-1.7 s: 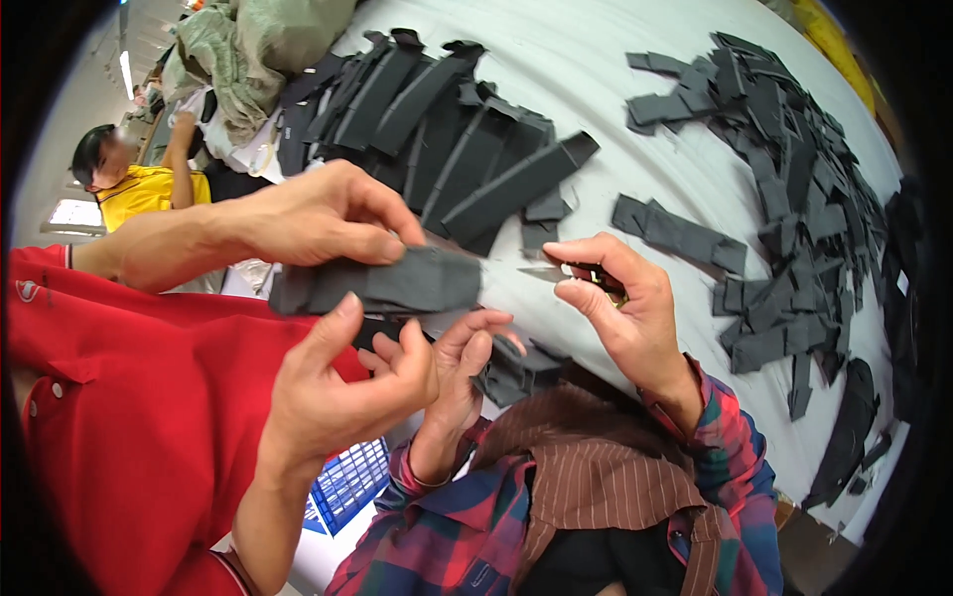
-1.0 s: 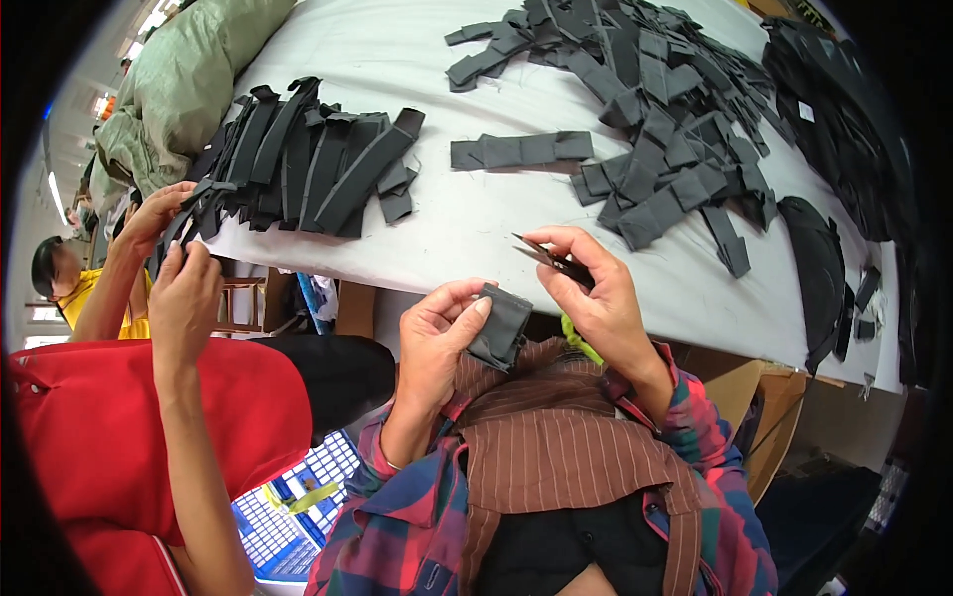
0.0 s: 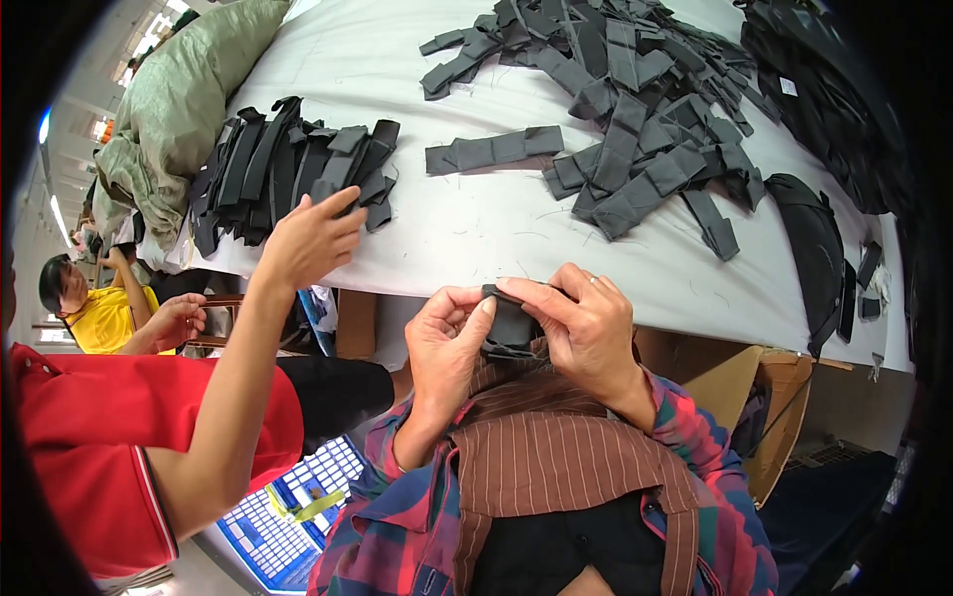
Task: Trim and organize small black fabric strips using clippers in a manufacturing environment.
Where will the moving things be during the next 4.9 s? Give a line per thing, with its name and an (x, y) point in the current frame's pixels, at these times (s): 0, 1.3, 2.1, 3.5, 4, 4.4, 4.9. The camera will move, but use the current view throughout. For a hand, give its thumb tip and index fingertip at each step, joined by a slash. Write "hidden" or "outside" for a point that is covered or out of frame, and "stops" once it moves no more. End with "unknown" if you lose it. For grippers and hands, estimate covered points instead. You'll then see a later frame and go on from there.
thread clippers with neon yellow cord: (518, 295) (522, 283) (554, 263) (548, 295) (537, 300) (526, 301) (537, 290)
black and gray fabric strip: (508, 323) (507, 316) (503, 315) (484, 256) (469, 261) (470, 263) (461, 264)
left hand: (490, 302)/(491, 295) (488, 298)/(485, 288) (484, 299)/(483, 285) (490, 303)/(478, 311) (475, 305)/(465, 307) stops
right hand: (529, 308)/(511, 286) (530, 300)/(514, 264) (543, 276)/(542, 254) (520, 305)/(520, 287) (540, 313)/(533, 287) (538, 312)/(524, 289) (545, 308)/(511, 292)

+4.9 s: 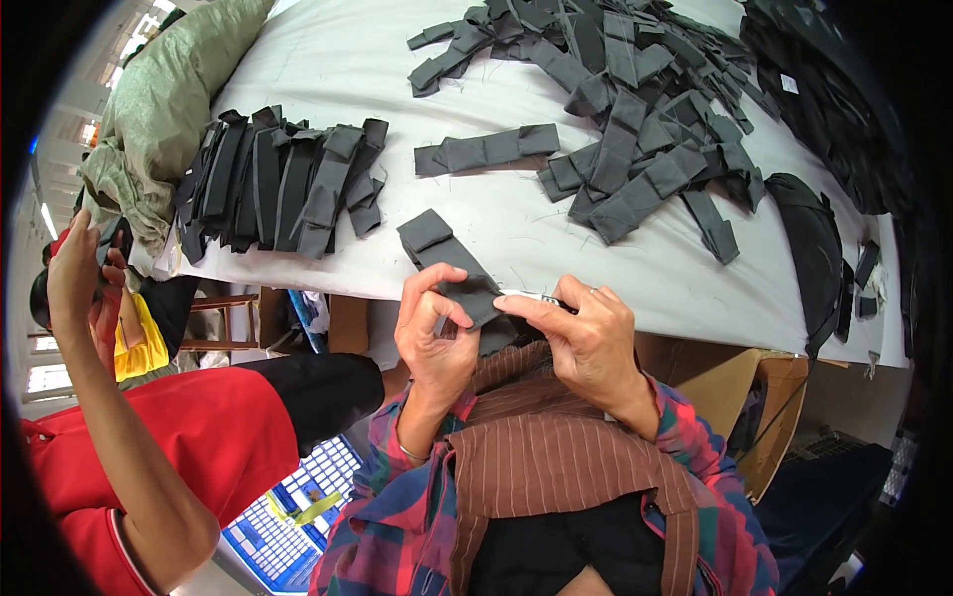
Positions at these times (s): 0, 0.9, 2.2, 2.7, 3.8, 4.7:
thread clippers with neon yellow cord: (533, 299) (535, 306) (566, 239) (577, 223) (622, 234) (562, 322)
black and gray fabric strip: (454, 273) (455, 276) (523, 294) (529, 311) (541, 289) (504, 323)
left hand: (467, 315)/(461, 318) (467, 316)/(464, 315) (487, 294)/(494, 283) (512, 326)/(516, 300) (508, 302)/(504, 277) (502, 328)/(500, 289)
right hand: (542, 317)/(507, 303) (536, 307)/(535, 294) (535, 246)/(539, 246) (535, 235)/(537, 234) (579, 239)/(584, 241) (542, 342)/(527, 326)

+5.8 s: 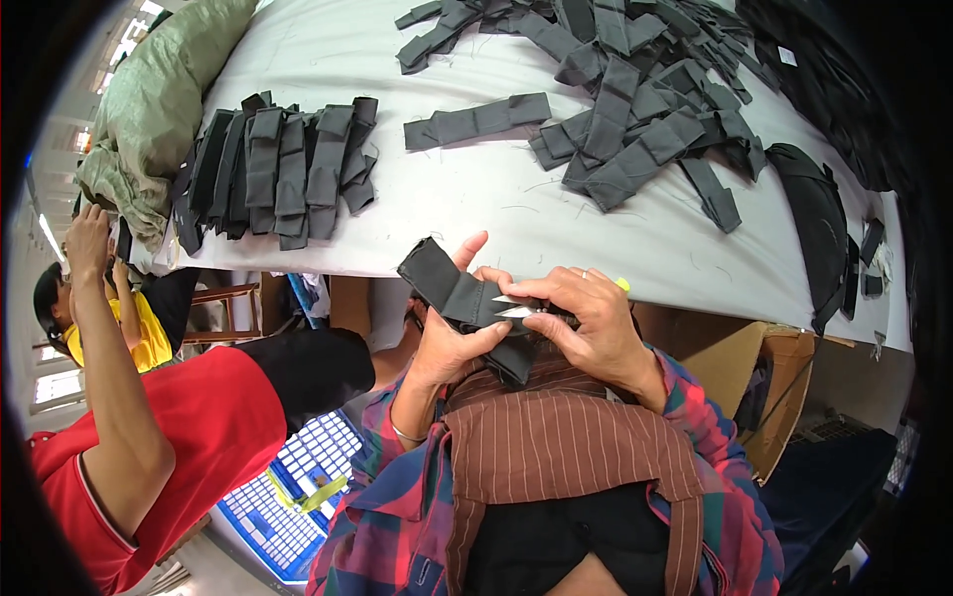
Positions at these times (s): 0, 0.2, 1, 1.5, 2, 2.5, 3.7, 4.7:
thread clippers with neon yellow cord: (533, 308) (521, 312) (535, 320) (543, 231) (540, 270) (550, 227) (624, 209) (606, 215)
black and gray fabric strip: (468, 304) (470, 305) (473, 303) (496, 310) (497, 297) (499, 301) (256, 161) (294, 157)
black and gray fabric strip: (476, 121) (476, 121) (476, 121) (476, 121) (476, 121) (476, 121) (476, 121) (480, 201)
left hand: (511, 329)/(480, 234) (513, 332)/(488, 236) (506, 326)/(500, 248) (481, 274)/(506, 270) (467, 247)/(499, 251) (459, 249)/(504, 253) (315, 157)/(294, 140) (473, 187)/(498, 192)
right hand: (526, 324)/(517, 288) (523, 316)/(506, 293) (530, 342)/(504, 297) (529, 241)/(526, 241) (513, 280)/(514, 247) (532, 233)/(532, 219) (604, 209)/(598, 206) (583, 221)/(586, 193)

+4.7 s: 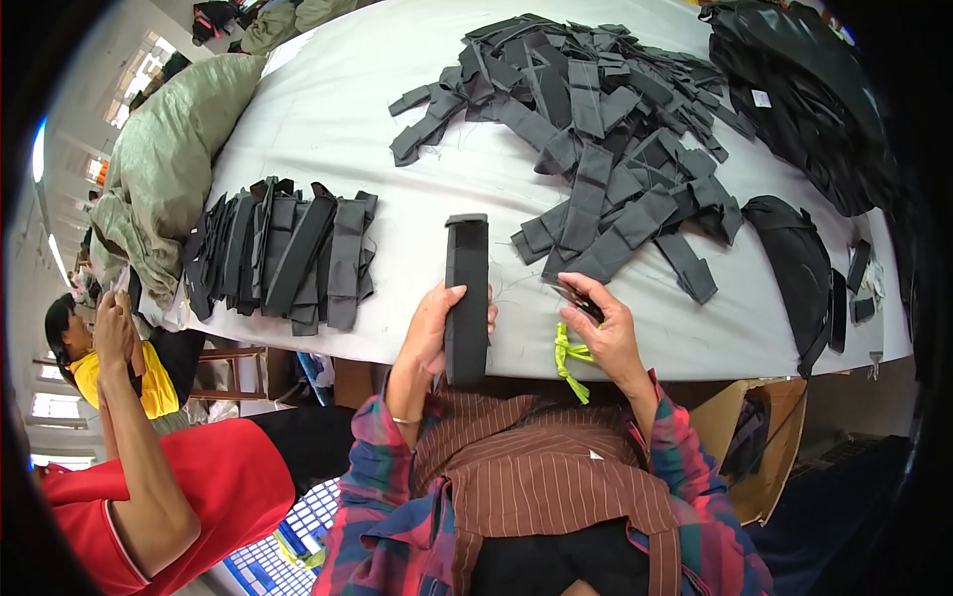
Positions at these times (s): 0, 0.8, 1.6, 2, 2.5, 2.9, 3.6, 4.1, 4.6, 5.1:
thread clippers with neon yellow cord: (582, 302) (513, 312) (589, 273) (564, 308) (548, 331) (510, 342) (533, 301) (519, 327) (546, 350) (594, 278)
black and gray fabric strip: (466, 298) (480, 342) (486, 247) (498, 279) (450, 281) (458, 283) (476, 297) (496, 303) (495, 308) (526, 323)
left hand: (460, 284)/(484, 285) (452, 316)/(492, 322) (453, 326)/(478, 269) (493, 310)/(499, 265) (481, 303)/(471, 284) (486, 309)/(473, 286) (481, 315)/(497, 308) (517, 330)/(509, 307) (511, 328)/(507, 311) (513, 359)/(516, 344)
right hand: (561, 310)/(564, 283) (522, 320)/(518, 302) (552, 278)/(556, 277) (527, 320)/(528, 316) (526, 349)/(522, 314) (503, 351)/(500, 333) (525, 309)/(526, 294) (523, 325)/(520, 316) (532, 346)/(525, 301) (560, 279)/(560, 289)

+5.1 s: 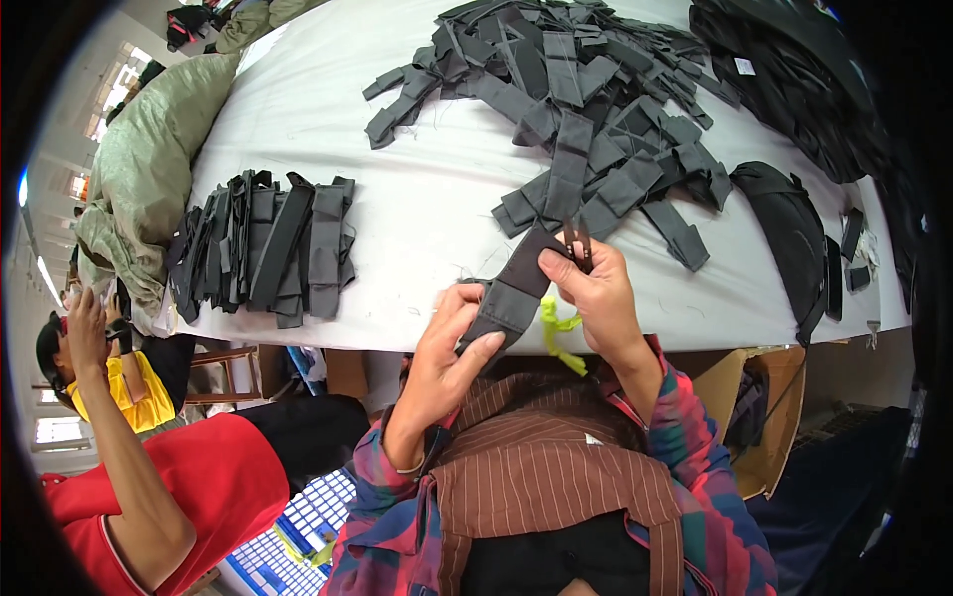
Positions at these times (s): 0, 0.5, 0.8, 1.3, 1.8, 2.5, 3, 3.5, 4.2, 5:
thread clippers with neon yellow cord: (578, 247) (567, 258) (520, 308) (549, 298) (535, 307) (541, 305) (550, 307) (528, 338) (514, 320) (542, 300)
black and gray fabric strip: (509, 298) (498, 301) (501, 296) (500, 313) (499, 313) (497, 314) (478, 262) (490, 284) (507, 283) (498, 279)
left hand: (499, 337)/(501, 321) (497, 326)/(492, 300) (511, 331)/(500, 302) (497, 319)/(499, 299) (492, 319)/(496, 299) (491, 318)/(494, 300) (452, 306)/(459, 304) (476, 331)/(459, 272) (491, 343)/(485, 273) (492, 314)/(503, 294)
right hand: (542, 250)/(543, 261) (539, 261)/(547, 236) (526, 312)/(517, 291) (529, 305)/(532, 290) (535, 319)/(533, 296) (537, 317)/(540, 300) (538, 322)/(541, 298) (525, 362)/(514, 323) (517, 325)/(514, 307) (525, 306)/(531, 301)

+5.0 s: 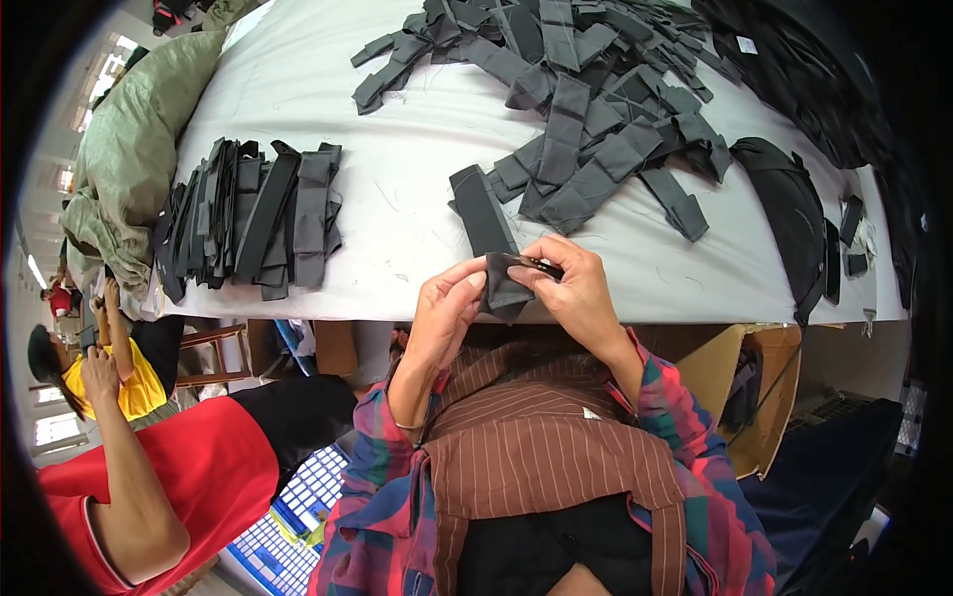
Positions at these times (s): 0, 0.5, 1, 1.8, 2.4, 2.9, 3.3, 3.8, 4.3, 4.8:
thread clippers with neon yellow cord: (536, 265) (537, 290) (542, 288) (545, 288) (544, 287) (551, 258) (553, 247) (518, 254) (515, 257) (545, 247)
black and gray fabric strip: (490, 243) (479, 242) (487, 246) (477, 244) (481, 245) (484, 330) stops
left hand: (484, 279)/(496, 259) (487, 275)/(487, 249) (489, 281)/(493, 253) (477, 278)/(479, 248) (479, 275)/(481, 244) (492, 275)/(506, 235) (478, 261)/(503, 251) (481, 262)/(508, 258) (484, 264)/(513, 264) (470, 261)/(496, 259)
right hand: (519, 271)/(525, 266) (532, 300)/(535, 282) (535, 297)/(539, 282) (542, 300)/(545, 281) (535, 298)/(536, 276) (525, 267)/(519, 267) (543, 253)/(536, 226) (533, 257)/(523, 241) (532, 257)/(524, 249) (543, 256)/(541, 242)

